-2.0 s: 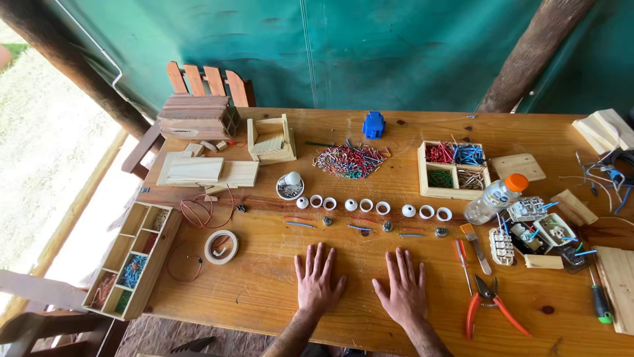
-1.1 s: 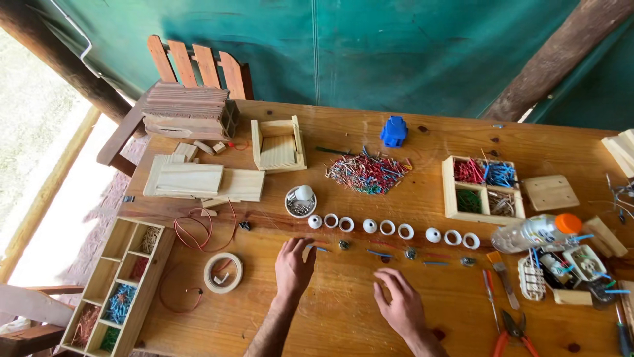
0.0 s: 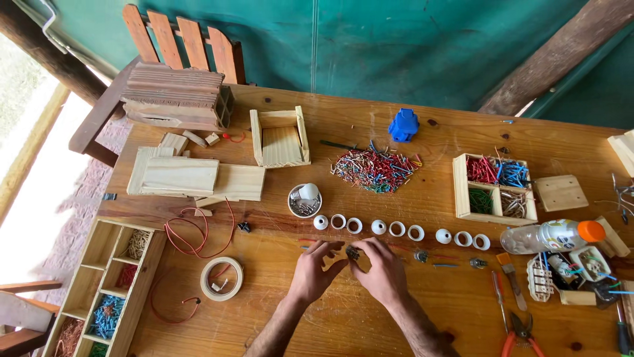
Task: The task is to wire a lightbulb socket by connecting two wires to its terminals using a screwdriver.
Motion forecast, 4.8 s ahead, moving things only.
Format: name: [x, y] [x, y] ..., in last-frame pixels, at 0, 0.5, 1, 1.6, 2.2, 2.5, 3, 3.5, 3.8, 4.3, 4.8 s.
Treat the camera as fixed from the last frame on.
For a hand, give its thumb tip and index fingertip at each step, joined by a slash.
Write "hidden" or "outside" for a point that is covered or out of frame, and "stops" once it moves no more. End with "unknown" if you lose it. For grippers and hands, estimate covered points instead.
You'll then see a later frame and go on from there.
small dark metal lightbulb socket core: [353, 254] [362, 282] [378, 303] [383, 315] [399, 319] [409, 316] [439, 326] [438, 332] [445, 352] outside outside
red-handled screwdriver: [499, 297] [499, 297] [499, 297] [499, 297] [499, 297] [499, 297] [504, 276] [502, 294] [496, 356] outside outside
left hand: [345, 262]/[343, 243] [358, 291]/[358, 277] [378, 316]/[379, 299] [393, 334]/[388, 314] [400, 327]/[403, 320] [412, 323]/[418, 319] [444, 334]/[444, 326] [445, 341]/[442, 334] outside/[449, 351] outside outside
right hand: [349, 259]/[353, 244] [360, 292]/[363, 277] [383, 316]/[399, 315] [389, 329]/[395, 321] [409, 326]/[412, 324] [441, 323]/[444, 320] [511, 299]/[495, 281] [503, 300]/[504, 288] outside/[499, 351] outside outside

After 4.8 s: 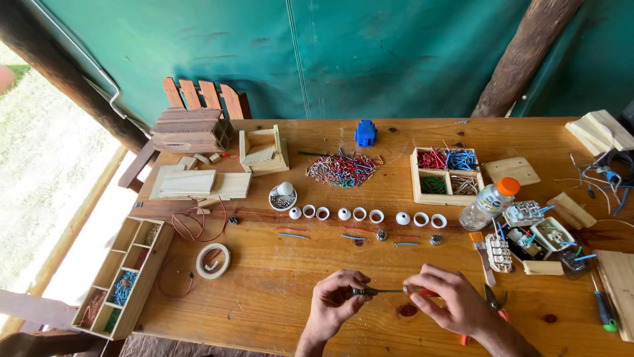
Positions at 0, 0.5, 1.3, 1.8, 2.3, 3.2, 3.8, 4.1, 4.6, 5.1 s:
small dark metal lightbulb socket core: [362, 292] [345, 274] [345, 276] [336, 274] [338, 278] [343, 284] [338, 282] [342, 281] [344, 284] [342, 291]
red-handled screwdriver: [407, 291] [383, 272] [390, 281] [392, 283] [393, 291] [394, 294] [388, 293] [390, 292] [391, 300] [388, 307]
left hand: [366, 299]/[363, 293] [348, 280]/[346, 274] [363, 278]/[356, 267] [343, 279]/[343, 275] [339, 282]/[341, 285] [344, 287]/[346, 290] [339, 285]/[341, 287] [343, 286]/[345, 287] [347, 288]/[350, 291] [346, 294]/[348, 296]
right hand: [410, 298]/[404, 285] [389, 280]/[387, 269] [395, 287]/[395, 284] [399, 288]/[399, 289] [396, 299]/[401, 293] [396, 301]/[403, 296] [392, 301]/[399, 295] [395, 301]/[402, 295] [392, 310]/[402, 307] [383, 316]/[396, 309]

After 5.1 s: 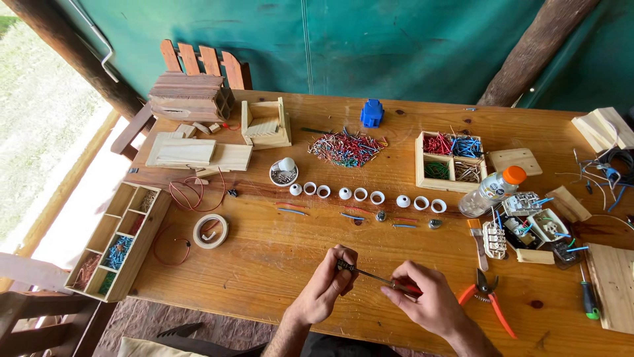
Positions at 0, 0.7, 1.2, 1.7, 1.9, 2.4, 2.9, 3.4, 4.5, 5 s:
small dark metal lightbulb socket core: [345, 266] [343, 265] [346, 262] [334, 255] [330, 254] [321, 253] stops
red-handled screwdriver: [389, 284] [387, 286] [389, 280] [386, 259] [379, 253] [365, 247] [348, 239] [326, 229] stops
short blue wire: [292, 210] [292, 210] [292, 210] [292, 210] [292, 210] [292, 210] [283, 208] [274, 210] [309, 230] [319, 229]
left hand: [348, 269]/[349, 272] [346, 270]/[350, 270] [348, 266]/[352, 267] [341, 258]/[335, 255] [336, 260]/[333, 249] [325, 258]/[319, 249] [276, 241]/[277, 236] [272, 219]/[273, 217] [302, 224]/[300, 231] [306, 227]/[306, 231]
right hand: [381, 292]/[394, 286] [381, 290]/[390, 294] [381, 288]/[391, 286] [378, 265]/[387, 261] [375, 263]/[384, 256] [360, 257]/[363, 248] [296, 218]/[297, 210] [292, 214]/[292, 214] [308, 235]/[308, 230] [315, 235]/[318, 231]

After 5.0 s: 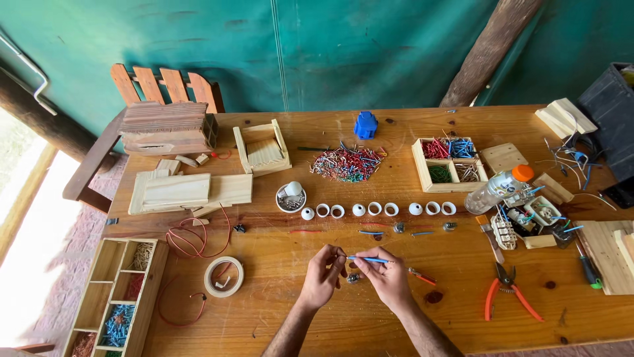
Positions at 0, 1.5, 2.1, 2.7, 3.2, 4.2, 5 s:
small dark metal lightbulb socket core: [353, 278] [353, 273] [338, 245] [336, 253] [333, 258] [342, 259] [345, 257]
short blue wire: [369, 259] [387, 276] [379, 264] [375, 273] [372, 275] [377, 268] [377, 257]
left hand: [344, 257]/[344, 261] [357, 276]/[355, 269] [347, 247]/[342, 241] [345, 254]/[339, 249] [341, 259]/[332, 253] [347, 261]/[341, 256] [349, 266]/[343, 255]
right hand: [356, 263]/[356, 258] [373, 273]/[375, 272] [361, 257]/[361, 252] [355, 264]/[358, 256] [352, 265]/[355, 259] [355, 265]/[358, 262] [354, 260]/[356, 257]

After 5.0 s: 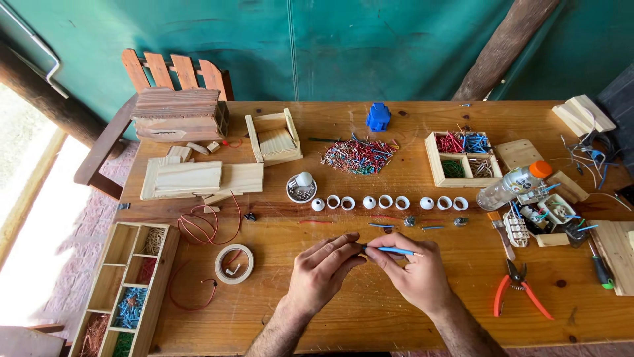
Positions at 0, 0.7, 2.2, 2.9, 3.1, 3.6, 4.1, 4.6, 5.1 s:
small dark metal lightbulb socket core: [361, 249] [353, 245] [384, 240] [392, 237] [393, 237] [391, 238] [390, 237] [387, 244] [381, 239]
red-handled screwdriver: [439, 267] [439, 267] [438, 248] [446, 242] [449, 242] [443, 245] [435, 252] [429, 261] [418, 255]
short blue wire: [393, 250] [388, 240] [380, 224] [388, 230] [391, 232] [402, 236] [406, 236] [406, 241] [400, 236]
left hand: [364, 258]/[358, 246] [360, 249]/[357, 235] [384, 239]/[387, 231] [394, 244]/[393, 234] [397, 244]/[396, 235] [401, 243]/[398, 237] [397, 241]/[398, 238] [397, 248]/[395, 242] [391, 242]/[388, 238]
right hand: [369, 252]/[370, 249] [369, 243]/[364, 241] [436, 258]/[438, 253] [444, 252]/[446, 245] [446, 251]/[448, 244] [435, 261]/[448, 246] [426, 265]/[430, 256] [417, 274]/[427, 263] [414, 252]/[407, 272]

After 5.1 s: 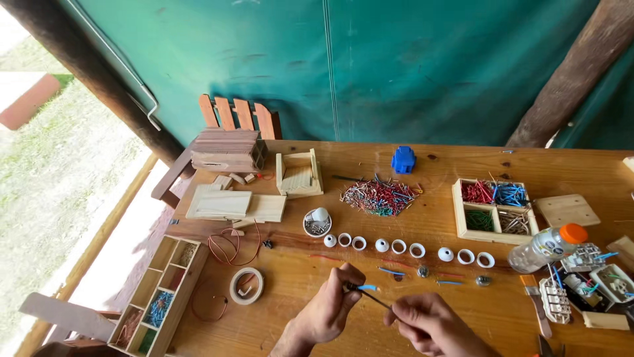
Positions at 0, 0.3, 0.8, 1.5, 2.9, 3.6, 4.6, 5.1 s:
small dark metal lightbulb socket core: [349, 288] [354, 283] [354, 290] [353, 292] [361, 291] [361, 295] [357, 284] [361, 294]
red-handled screwdriver: [392, 310] [403, 312] [399, 313] [394, 313] [392, 317] [390, 317] [415, 315] [420, 307]
short blue wire: [368, 288] [374, 284] [372, 292] [378, 296] [386, 291] [383, 291] [373, 265] [364, 277]
left hand: [356, 292]/[357, 287] [363, 290]/[366, 283] [361, 295]/[361, 291] [356, 296]/[363, 293] [361, 295]/[366, 291] [361, 298]/[367, 296] [361, 292]/[357, 282] [365, 302]/[354, 279]
right hand: [395, 307]/[387, 326] [398, 323]/[396, 302] [402, 312]/[402, 316] [398, 330]/[391, 312] [399, 327]/[384, 308] [396, 324]/[388, 307] [410, 321]/[412, 318] [433, 316]/[415, 295]

